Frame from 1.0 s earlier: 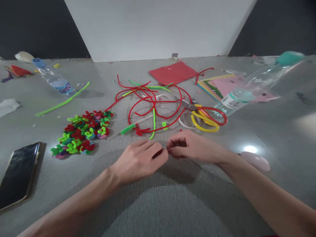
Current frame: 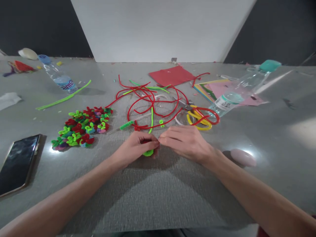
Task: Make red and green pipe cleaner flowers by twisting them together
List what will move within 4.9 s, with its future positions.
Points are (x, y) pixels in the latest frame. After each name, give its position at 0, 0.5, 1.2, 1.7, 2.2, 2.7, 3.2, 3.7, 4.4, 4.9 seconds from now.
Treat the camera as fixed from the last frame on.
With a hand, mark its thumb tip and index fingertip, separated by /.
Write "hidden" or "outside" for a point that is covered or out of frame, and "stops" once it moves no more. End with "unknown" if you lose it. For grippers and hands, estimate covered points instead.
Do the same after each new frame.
red and green pipe cleaner flower: (149, 151) (145, 152) (154, 148) (151, 139) (149, 141) (149, 141) (148, 142) (153, 142) (153, 147) (154, 145)
left hand: (161, 144)/(159, 152) (160, 147)/(154, 155) (161, 142)/(159, 148) (154, 134)/(156, 134) (155, 136)/(151, 134) (155, 137)/(153, 132) (153, 138)/(152, 134) (154, 138)/(154, 135) (155, 139)/(151, 135) (156, 143)/(152, 133)
right hand: (165, 140)/(162, 145) (165, 141)/(160, 145) (164, 131)/(163, 136) (159, 135)/(157, 140) (158, 136)/(156, 139) (159, 136)/(157, 141) (158, 136)/(156, 141) (163, 141)/(158, 144) (152, 140)/(157, 140) (156, 137)/(157, 139)

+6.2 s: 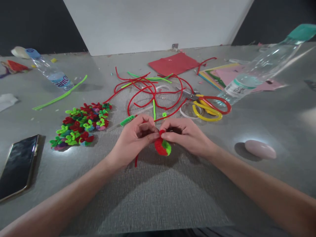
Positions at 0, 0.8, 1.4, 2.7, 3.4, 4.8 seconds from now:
red and green pipe cleaner flower: (162, 145) (159, 144) (159, 143) (156, 140) (154, 139) (156, 137)
left hand: (164, 135)/(154, 129) (160, 131)/(154, 130) (160, 132)/(155, 130) (161, 137)/(157, 137) (160, 134)/(157, 135) (156, 130)/(157, 135)
right hand: (161, 135)/(163, 139) (160, 133)/(161, 139) (157, 134)/(159, 137) (158, 132)/(157, 134) (160, 132)/(164, 136) (163, 131)/(166, 137)

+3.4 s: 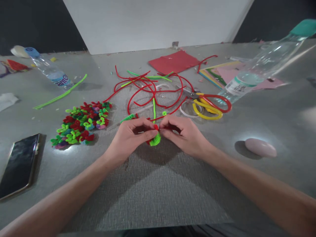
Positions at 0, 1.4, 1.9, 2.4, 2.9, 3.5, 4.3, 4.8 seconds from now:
red and green pipe cleaner flower: (155, 138) (156, 135) (157, 137) (156, 136) (153, 135) (156, 141) (156, 127) (164, 131)
left hand: (160, 132)/(157, 133) (156, 129)/(157, 133) (156, 130)/(158, 133) (152, 130)/(156, 136) (151, 130)/(153, 132) (155, 131)/(158, 132) (150, 123)/(149, 124) (158, 129)/(156, 131)
right hand: (160, 130)/(164, 135) (163, 130)/(166, 136) (164, 131)/(165, 136) (163, 133)/(165, 138) (164, 127)/(163, 131) (164, 125)/(161, 129) (164, 117)/(170, 123) (160, 133)/(157, 134)

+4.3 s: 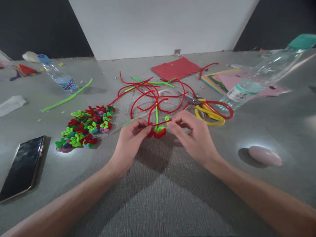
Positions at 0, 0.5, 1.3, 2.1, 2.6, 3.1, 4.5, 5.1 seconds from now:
red and green pipe cleaner flower: (159, 132) (167, 136) (171, 140) (172, 138) (173, 136) (168, 144) (157, 148) (157, 145)
left hand: (153, 128)/(152, 129) (161, 134)/(159, 136) (159, 142)/(167, 143) (157, 136)/(153, 141) (156, 136)/(158, 140) (161, 138)/(163, 137) (162, 137)/(163, 138) (160, 135)/(159, 135)
right hand: (167, 123)/(173, 128) (162, 138)/(159, 139) (166, 143)/(168, 145) (167, 140)/(165, 143) (167, 136)/(166, 140) (165, 134)/(166, 138) (163, 134)/(162, 139) (163, 136)/(161, 140)

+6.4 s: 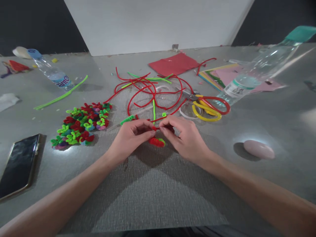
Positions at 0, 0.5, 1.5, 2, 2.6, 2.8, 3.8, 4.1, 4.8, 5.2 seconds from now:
left hand: (157, 132)/(156, 131) (157, 134)/(155, 133) (150, 131)/(153, 133) (155, 134)/(156, 136) (157, 134)/(158, 137) (156, 134)/(158, 137) (154, 136)/(156, 139) (155, 132)/(157, 140) stops
right hand: (162, 128)/(161, 133) (160, 130)/(159, 135) (160, 131)/(156, 137) (159, 135)/(159, 135) stops

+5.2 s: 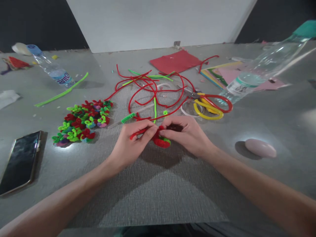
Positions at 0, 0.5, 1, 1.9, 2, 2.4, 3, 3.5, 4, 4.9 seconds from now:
red and green pipe cleaner flower: (161, 140) (162, 139) (162, 140) (164, 138) (164, 138) (161, 140) (163, 135) (158, 132) (158, 126) (157, 134)
left hand: (157, 128)/(157, 136) (157, 129)/(158, 137) (157, 124)/(154, 136) (157, 132)/(157, 131) (158, 135)/(160, 133) (156, 134)/(158, 135) (166, 137)/(164, 128) (159, 132)/(159, 127) (156, 132)/(157, 129) (153, 133)/(159, 130)
right hand: (158, 133)/(161, 136) (159, 134)/(159, 136) (159, 133)/(162, 138) (162, 130)/(168, 135) (161, 130)/(167, 134) (159, 131)/(161, 131) (162, 128)/(163, 126) (166, 125)/(159, 128) (163, 128)/(160, 129) (162, 134)/(163, 137)

